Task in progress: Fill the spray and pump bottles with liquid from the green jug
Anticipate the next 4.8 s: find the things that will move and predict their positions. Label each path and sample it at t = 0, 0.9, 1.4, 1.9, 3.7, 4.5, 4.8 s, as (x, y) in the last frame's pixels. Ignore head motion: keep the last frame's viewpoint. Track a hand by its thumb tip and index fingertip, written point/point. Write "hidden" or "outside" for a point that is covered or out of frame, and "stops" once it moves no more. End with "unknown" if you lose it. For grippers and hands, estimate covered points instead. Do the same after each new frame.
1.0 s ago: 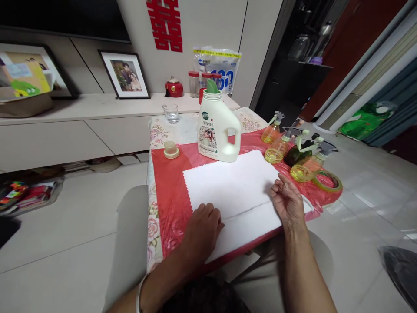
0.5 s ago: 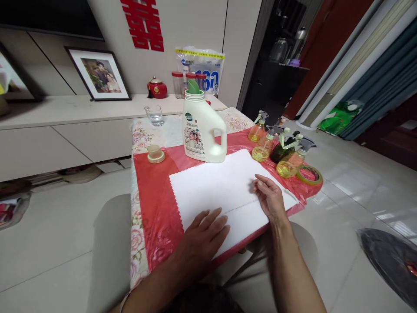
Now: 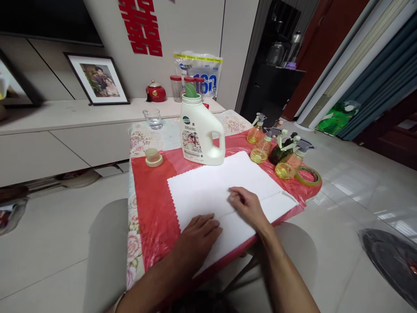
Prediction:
left hand: (213, 237)/(223, 232) (213, 240)/(226, 232) (214, 240)/(227, 232) (216, 241)/(227, 233) (184, 203)/(183, 186) (181, 206)/(183, 182) (179, 205)/(182, 182)
right hand: (233, 195)/(232, 190) (279, 187)/(285, 187) (285, 187)/(288, 187) unknown

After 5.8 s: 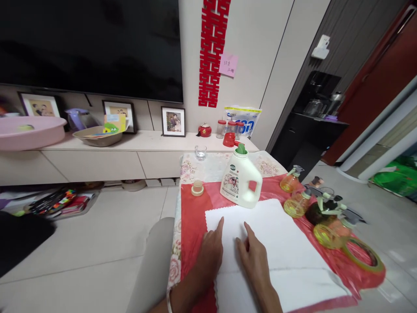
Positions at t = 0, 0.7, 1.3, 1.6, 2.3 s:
pale green detergent jug: (240, 179) (240, 179) (248, 201) (251, 212) (252, 215)
left hand: (212, 242)/(220, 219) (219, 242)/(225, 233) (219, 240)/(224, 235) stops
right hand: (241, 237)/(245, 223) (253, 180)/(257, 181) unknown

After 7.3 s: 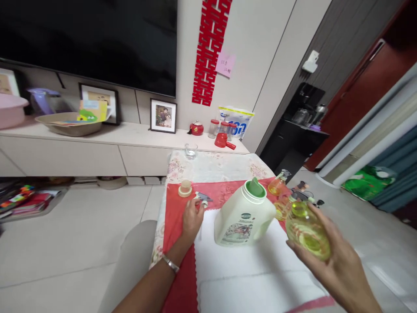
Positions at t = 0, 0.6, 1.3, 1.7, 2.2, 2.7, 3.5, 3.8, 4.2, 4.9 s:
yellow ribbed spray bottle: hidden (282, 194) (279, 188) (280, 186) (283, 183) (285, 179) (289, 172) (290, 171) (291, 178) (293, 190)

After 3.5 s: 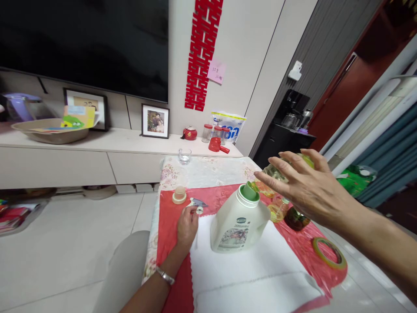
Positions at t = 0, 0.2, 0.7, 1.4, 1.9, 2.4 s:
yellow ribbed spray bottle: (280, 175) (281, 173) (282, 180) (285, 192) (269, 292) (229, 285)
gray trigger spray head: (198, 205) (198, 205) (198, 206) (199, 204) (191, 201) (177, 205)
left hand: (194, 213)/(197, 210) (194, 212)/(196, 210) (195, 210)/(196, 210) (204, 206)/(198, 206) (197, 200)/(192, 209) (182, 204)/(179, 208)

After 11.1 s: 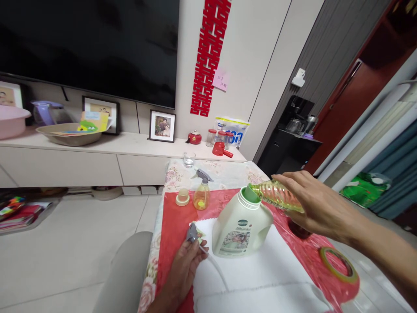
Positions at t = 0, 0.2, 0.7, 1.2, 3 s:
yellow ribbed spray bottle: (279, 195) (279, 194) (278, 192) (277, 189) (278, 186)
right hand: (289, 202)/(273, 179) (292, 202)/(272, 178) (295, 199)/(269, 179) (296, 189)/(267, 176) (291, 189)/(271, 173)

